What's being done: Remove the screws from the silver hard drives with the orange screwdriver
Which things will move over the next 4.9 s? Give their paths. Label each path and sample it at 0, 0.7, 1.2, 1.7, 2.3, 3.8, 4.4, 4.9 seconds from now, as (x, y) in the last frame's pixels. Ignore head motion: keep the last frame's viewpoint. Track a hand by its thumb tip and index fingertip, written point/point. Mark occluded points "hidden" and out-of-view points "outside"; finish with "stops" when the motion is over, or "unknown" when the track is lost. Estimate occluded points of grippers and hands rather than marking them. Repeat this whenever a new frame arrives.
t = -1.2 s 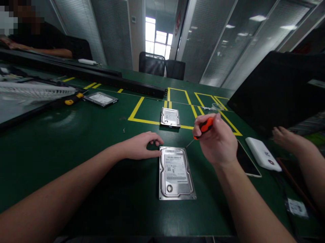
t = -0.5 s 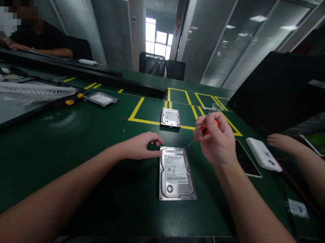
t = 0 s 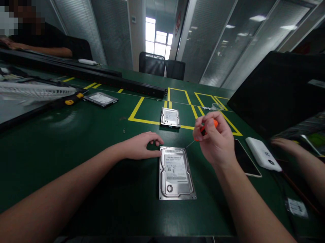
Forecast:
orange and black screwdriver: (204, 130) (207, 129) (213, 131) (212, 131) (209, 133) (223, 134) (190, 149) (188, 148)
left hand: (162, 155)/(163, 146) (164, 153)/(163, 143) (123, 121)/(123, 120) (128, 129)/(123, 131) (162, 159)/(157, 158) (165, 165)/(159, 164) (156, 169)/(167, 158) (158, 173)/(166, 159)
right hand: (211, 117)/(206, 121) (226, 113)/(209, 124) (238, 113)/(213, 125) (231, 115)/(210, 126) (221, 117)/(208, 129) (252, 115)/(228, 130) (205, 135)/(195, 148) (201, 135)/(191, 148)

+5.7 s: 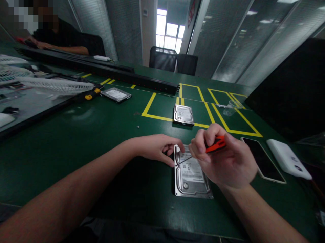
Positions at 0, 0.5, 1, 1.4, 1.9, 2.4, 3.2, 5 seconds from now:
orange and black screwdriver: (213, 146) (211, 146) (210, 146) (210, 146) (208, 146) (202, 143) (203, 142) (200, 144)
right hand: (229, 132)/(218, 146) (227, 131)/(215, 146) (225, 132)/(214, 146) (224, 133)/(213, 146) (232, 127)/(209, 145) (213, 126)/(201, 145) (218, 124)/(204, 144) (220, 126)/(193, 139)

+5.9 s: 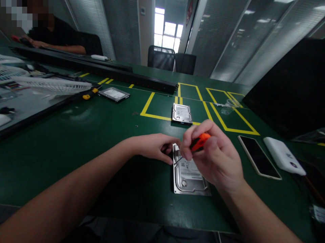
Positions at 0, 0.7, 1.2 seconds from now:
right hand: (210, 134)/(198, 140) (229, 123)/(198, 143) (228, 122)/(197, 146)

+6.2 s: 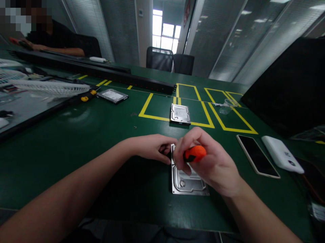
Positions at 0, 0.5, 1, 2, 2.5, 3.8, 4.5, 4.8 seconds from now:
orange and black screwdriver: (193, 155) (193, 154) (206, 147) (204, 138) (192, 145) (219, 172) (217, 168) (217, 167)
right hand: (208, 154)/(186, 153) (205, 155)/(187, 156) (221, 146)/(200, 148) (189, 136)/(191, 135) (185, 141)/(179, 137) (208, 170)/(204, 172) (208, 167)/(203, 172) (207, 166)/(202, 170)

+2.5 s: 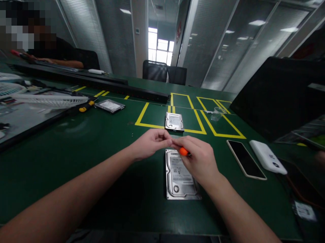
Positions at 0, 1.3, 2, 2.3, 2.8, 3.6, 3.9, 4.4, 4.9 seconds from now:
orange and black screwdriver: (183, 151) (210, 176) (208, 172) (207, 171) (207, 170) (226, 148) (223, 151) (221, 151) (218, 153)
left hand: (176, 143)/(171, 143) (159, 130)/(158, 134) (160, 132)/(159, 135) (160, 133)/(159, 135) (160, 133)/(159, 136) (167, 159)/(168, 147) (168, 160)/(168, 150) stops
right hand: (177, 147)/(171, 144) (200, 174)/(196, 176) (200, 172)/(196, 177) (199, 171)/(194, 175) (198, 170)/(196, 172) (240, 132)/(228, 148) (231, 137)/(224, 151) (233, 135)/(220, 153) (233, 140)/(214, 152)

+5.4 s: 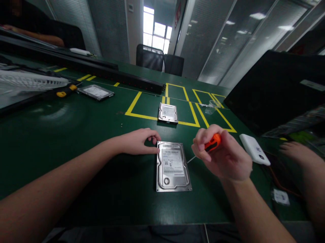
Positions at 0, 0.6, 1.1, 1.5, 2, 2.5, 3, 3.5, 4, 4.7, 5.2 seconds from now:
right hand: (226, 130)/(209, 142) (217, 134)/(210, 135) (220, 129)/(209, 131) (219, 131)/(209, 131) (223, 127)/(209, 131) (226, 125)/(207, 133) (225, 128)/(208, 138) (218, 137)/(207, 140) (219, 143)/(210, 142) (232, 129)/(210, 143) (230, 130)/(212, 143)

